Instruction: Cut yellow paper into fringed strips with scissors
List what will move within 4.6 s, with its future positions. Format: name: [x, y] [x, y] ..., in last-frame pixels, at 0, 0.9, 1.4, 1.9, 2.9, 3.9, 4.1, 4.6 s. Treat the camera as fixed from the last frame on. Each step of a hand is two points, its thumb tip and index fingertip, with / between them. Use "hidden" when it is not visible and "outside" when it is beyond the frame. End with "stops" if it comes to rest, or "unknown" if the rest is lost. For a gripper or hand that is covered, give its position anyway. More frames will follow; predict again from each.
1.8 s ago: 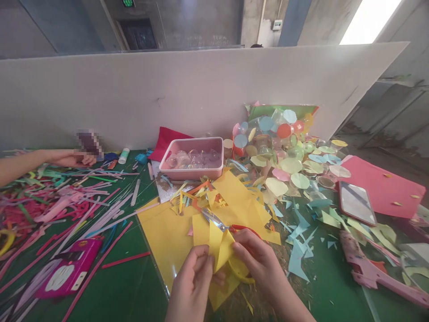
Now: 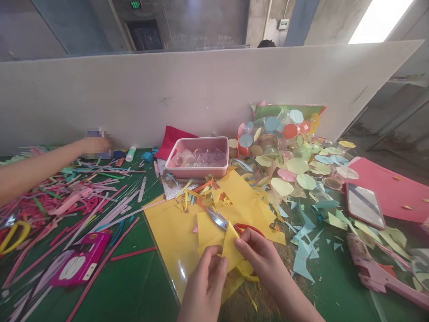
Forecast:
folded yellow paper: [231, 249] [230, 246] [220, 248] [222, 260] [241, 280] [261, 299] [252, 289] [211, 258]
left hand: [228, 255]/[229, 253] [227, 255]/[225, 260] [218, 257]/[217, 265] [218, 263]/[220, 270] [239, 292]/[237, 293] [258, 317]/outside [253, 310]/[247, 318] [217, 268]/[215, 267]
right hand: [235, 236]/[244, 253] [237, 248]/[246, 265] [237, 258]/[239, 258] [233, 269]/[240, 268] [264, 296]/[260, 269] [275, 293]/[264, 297] [268, 273]/[251, 275] [242, 247]/[241, 241]

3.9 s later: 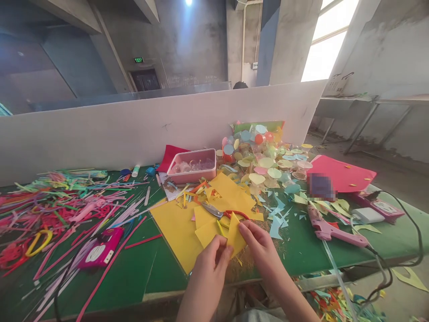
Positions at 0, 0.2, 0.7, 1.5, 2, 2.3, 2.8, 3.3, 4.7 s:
folded yellow paper: [234, 235] [230, 234] [204, 224] [195, 219] [203, 218] [202, 218] [201, 218] [196, 218] [213, 231]
scissors with red and yellow handles: [224, 216] [224, 216] [224, 215] [236, 242] [235, 249] [236, 252] [235, 254] [231, 256] [231, 255]
left hand: [232, 244]/[230, 257] [229, 242]/[228, 252] [207, 228]/[207, 233] [200, 225]/[197, 228] [209, 227]/[207, 232] [210, 226]/[207, 232] [210, 228]/[207, 235] [205, 228]/[204, 237] [218, 233]/[212, 248]
right hand: [238, 223]/[238, 239] [238, 220]/[232, 232] [231, 227]/[230, 223] [233, 263]/[235, 268] [232, 268]/[239, 275] [233, 272]/[242, 276] [239, 283]/[239, 280] [230, 281]/[232, 279] [227, 274]/[223, 271]

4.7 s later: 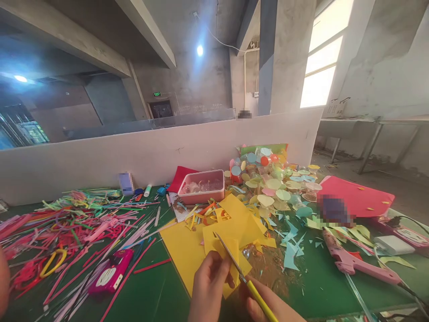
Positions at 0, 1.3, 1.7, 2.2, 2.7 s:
folded yellow paper: [227, 253] [233, 253] [229, 256] [230, 255] [237, 261]
scissors with red and yellow handles: [246, 281] hidden [271, 251] [263, 253] [261, 253]
left hand: [232, 255]/[226, 273] [232, 257]/[231, 247] [229, 254]/[228, 260] [227, 252]/[226, 256] [235, 253]/[234, 262]

